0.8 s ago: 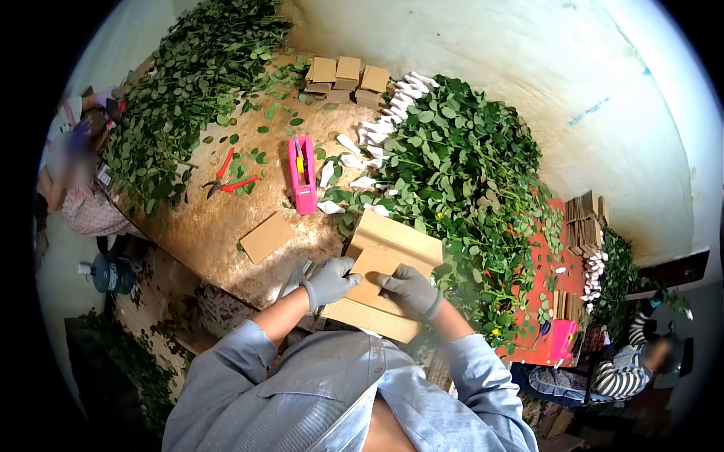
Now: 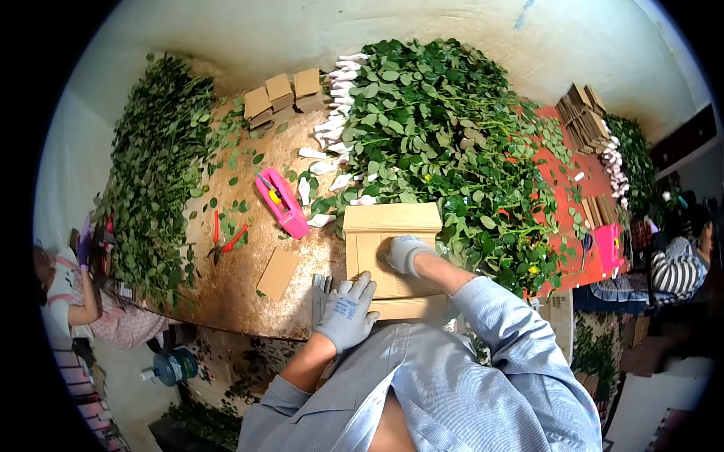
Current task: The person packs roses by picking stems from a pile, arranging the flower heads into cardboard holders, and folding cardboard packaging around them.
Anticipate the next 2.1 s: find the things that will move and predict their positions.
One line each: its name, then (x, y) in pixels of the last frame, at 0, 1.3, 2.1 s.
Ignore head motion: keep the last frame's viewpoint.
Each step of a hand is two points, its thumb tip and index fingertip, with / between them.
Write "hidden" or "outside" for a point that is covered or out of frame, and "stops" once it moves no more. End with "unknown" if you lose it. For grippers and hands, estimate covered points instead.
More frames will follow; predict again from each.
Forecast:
right hand: (380, 255)/(387, 254) (367, 208)/(364, 197) (400, 150)/(398, 147)

